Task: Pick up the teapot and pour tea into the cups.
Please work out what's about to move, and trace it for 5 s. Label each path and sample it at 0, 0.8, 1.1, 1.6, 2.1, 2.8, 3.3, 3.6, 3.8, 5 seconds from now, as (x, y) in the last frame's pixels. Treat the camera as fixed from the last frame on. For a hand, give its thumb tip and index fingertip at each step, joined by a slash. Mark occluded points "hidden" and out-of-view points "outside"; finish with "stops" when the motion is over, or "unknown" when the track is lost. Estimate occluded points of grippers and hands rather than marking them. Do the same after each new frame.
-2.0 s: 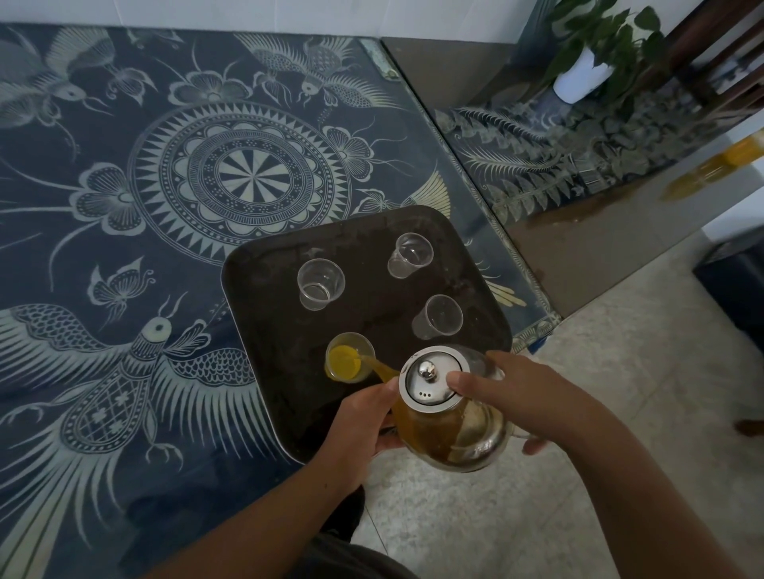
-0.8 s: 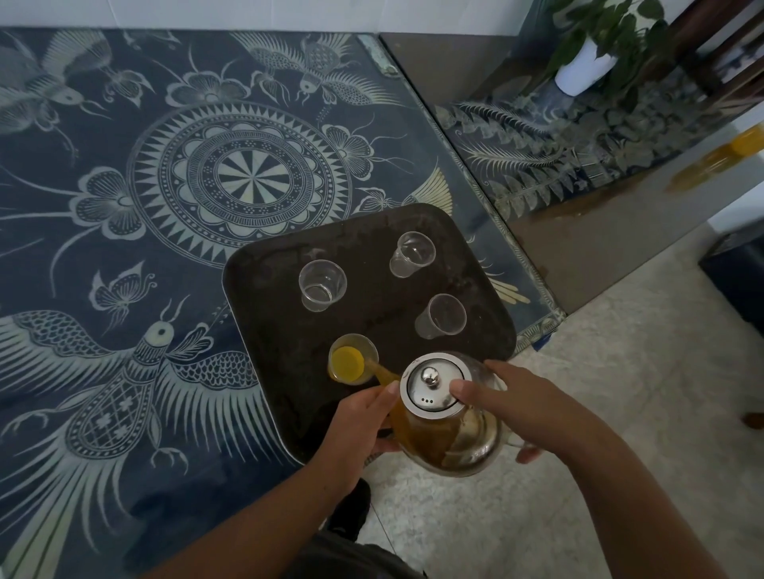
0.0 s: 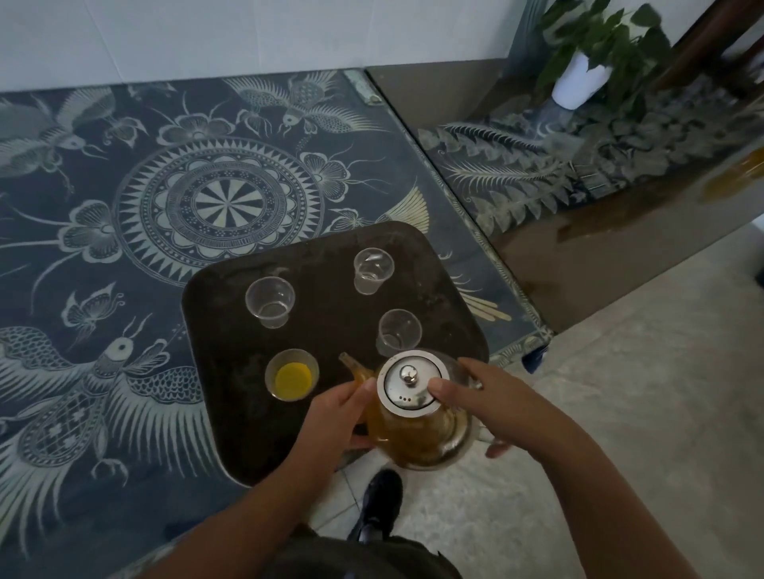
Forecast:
glass teapot with metal lid: (420, 408) (514, 385) (504, 381) (480, 384) (474, 380) (485, 372) (485, 365) (488, 366) (490, 366) (495, 365)
left hand: (372, 378)/(385, 387) (463, 358)/(473, 363) (458, 353)/(467, 361) (437, 353)/(445, 368) (429, 352)/(443, 367) (438, 347)/(454, 363) (435, 342)/(457, 357) (438, 341)/(460, 356) (440, 340)/(462, 354) (442, 339)/(467, 354)
right hand: (426, 376)/(458, 352) (538, 355)/(531, 336) (522, 349)/(519, 336) (492, 345)/(505, 340) (474, 332)/(495, 337) (479, 319)/(504, 322) (473, 312)/(502, 315) (473, 315)/(505, 318) (474, 316)/(508, 321) (475, 315)/(512, 318)

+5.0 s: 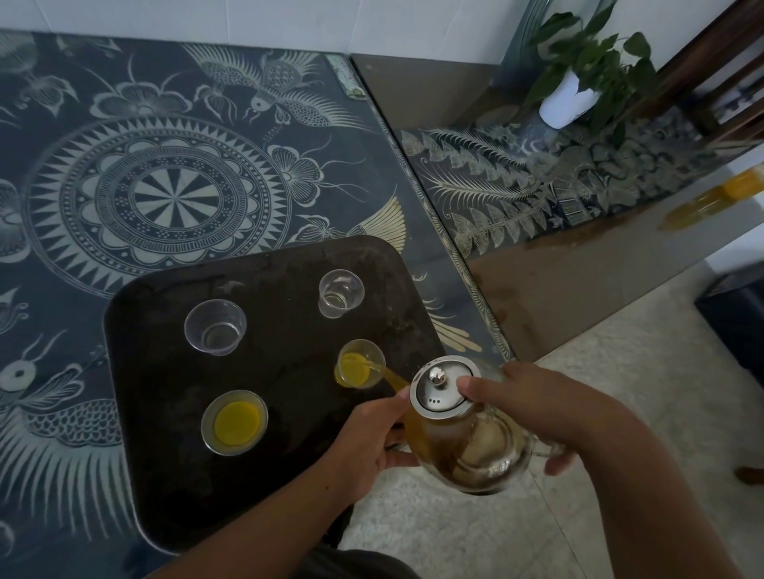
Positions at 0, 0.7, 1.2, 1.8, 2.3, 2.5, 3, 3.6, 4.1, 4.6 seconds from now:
glass teapot with metal lid: (466, 424) (464, 424) (452, 427) (462, 406) (505, 363) (507, 343) (466, 307) (447, 297) (446, 290) (441, 287)
left hand: (410, 386)/(435, 402) (411, 386)/(433, 401) (402, 390)/(417, 404) (414, 378)/(419, 386) (457, 343)/(458, 348) (455, 321)/(454, 323) (415, 283)/(423, 296) (397, 280)/(414, 294) (394, 274)/(415, 290) (387, 276)/(409, 288)
right hand: (451, 376)/(488, 371) (458, 378)/(488, 367) (452, 384)/(480, 369) (477, 370)/(473, 366) (532, 333)/(515, 323) (540, 312)/(507, 305) (485, 270)/(468, 270) (448, 256)/(449, 267) (438, 250)/(450, 263) (420, 245)/(444, 252)

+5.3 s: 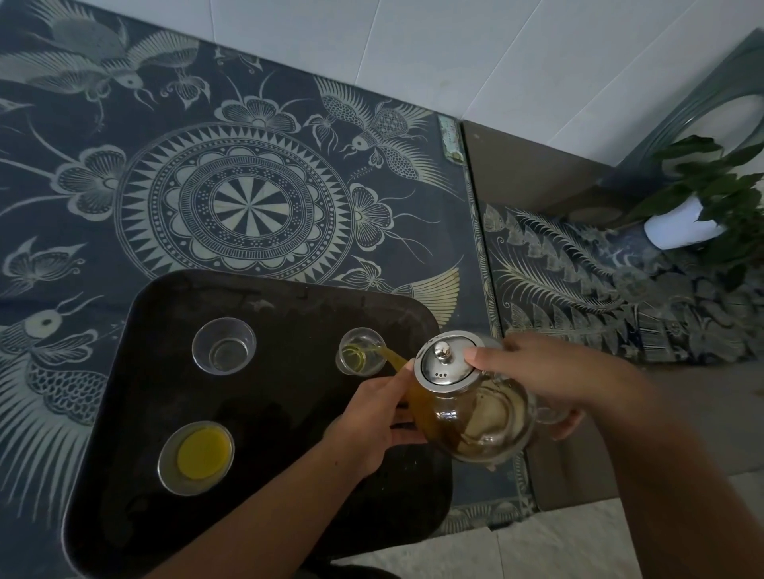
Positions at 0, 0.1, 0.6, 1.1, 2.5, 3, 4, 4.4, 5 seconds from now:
glass teapot with metal lid: (469, 398) (469, 397) (473, 397) (475, 396) (474, 394) (464, 398) (433, 428) (361, 417) (310, 405)
left hand: (416, 361)/(435, 383) (416, 361)/(437, 382) (417, 360)/(440, 383) (418, 359)/(440, 380) (418, 357)/(440, 379) (413, 359)/(429, 375) (374, 385)/(378, 402) (296, 363)/(311, 372) (253, 353)/(278, 365)
right hand: (459, 351)/(492, 359) (459, 351)/(494, 358) (460, 352)/(495, 358) (461, 349)/(493, 364) (462, 343)/(486, 358) (465, 349)/(485, 361) (468, 405)/(449, 380) (385, 394)/(387, 360) (304, 376)/(362, 335)

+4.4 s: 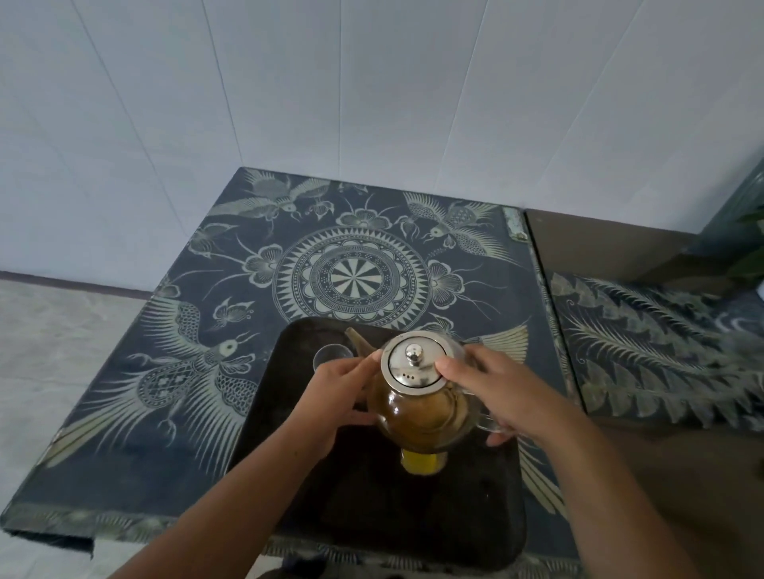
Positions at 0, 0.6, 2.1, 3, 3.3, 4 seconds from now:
glass teapot with metal lid: (424, 392) (389, 387) (388, 390) (392, 387) (391, 385) (392, 379)
left hand: (381, 351)/(391, 367) (354, 352)/(369, 366) (357, 356)/(374, 378) (356, 356)/(377, 380) (355, 355)/(376, 380) (356, 350)/(377, 373)
right hand: (435, 356)/(443, 354) (385, 350)/(428, 344) (377, 339)/(416, 364) (372, 336)/(423, 354) (368, 333)/(420, 353) (367, 329)/(416, 350)

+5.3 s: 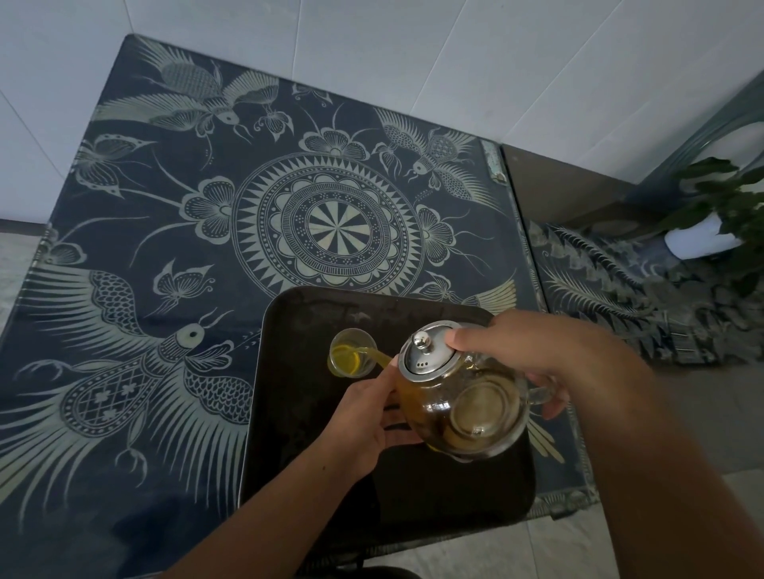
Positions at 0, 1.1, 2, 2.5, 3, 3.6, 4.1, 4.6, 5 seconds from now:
glass teapot with metal lid: (460, 390) (467, 394) (462, 391) (464, 383) (488, 408) (474, 447) (261, 438) (127, 421) (139, 421)
left hand: (404, 355)/(431, 378) (409, 357)/(436, 381) (407, 348)/(428, 373) (409, 333)/(414, 357) (420, 341)/(407, 362) (385, 369)/(376, 383) (189, 363)/(211, 379) (110, 356)/(128, 361) (128, 363)/(149, 362)
right hand: (438, 335)/(472, 343) (445, 342)/(481, 349) (447, 334)/(480, 337) (480, 331)/(477, 343) (512, 356)/(488, 356) (509, 394)/(464, 373) (286, 382)/(294, 365) (163, 393)/(198, 374) (164, 416)/(224, 388)

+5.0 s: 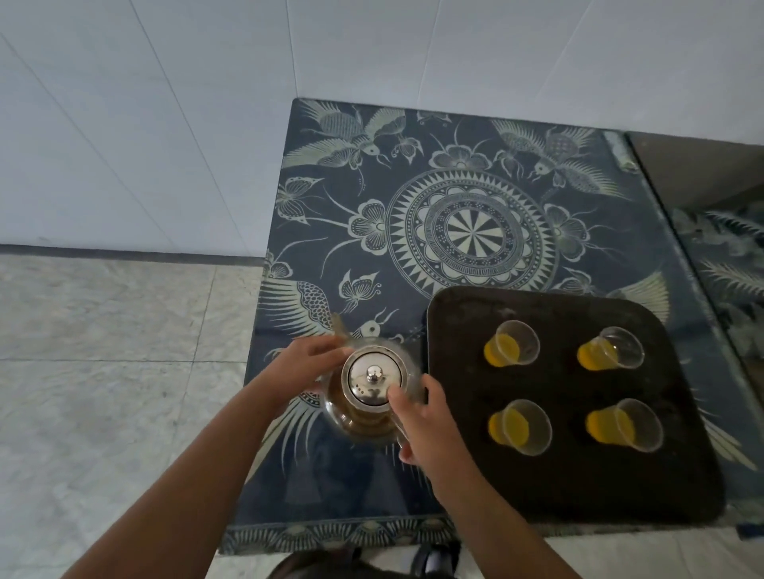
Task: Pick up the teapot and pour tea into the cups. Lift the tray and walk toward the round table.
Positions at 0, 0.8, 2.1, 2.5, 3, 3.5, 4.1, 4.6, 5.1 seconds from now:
dark serving tray: (567, 401) (567, 401) (567, 401) (567, 401) (567, 401) (564, 407) (564, 403) (566, 404) (586, 389)
left hand: (349, 347)/(358, 348) (361, 341)/(370, 340) (427, 344)/(414, 314) (497, 373)/(473, 345) (478, 385)/(451, 367) (451, 378)/(431, 367) (436, 385)/(424, 364) (437, 381)/(420, 358) (450, 371)/(434, 346)
right hand: (388, 387)/(415, 370) (379, 396)/(406, 393) (483, 386)/(473, 377) (642, 374)/(625, 368) (702, 375)/(690, 367) (681, 395)/(690, 381) (672, 387)/(676, 369) (673, 385)/(682, 359) (697, 371)/(707, 344)

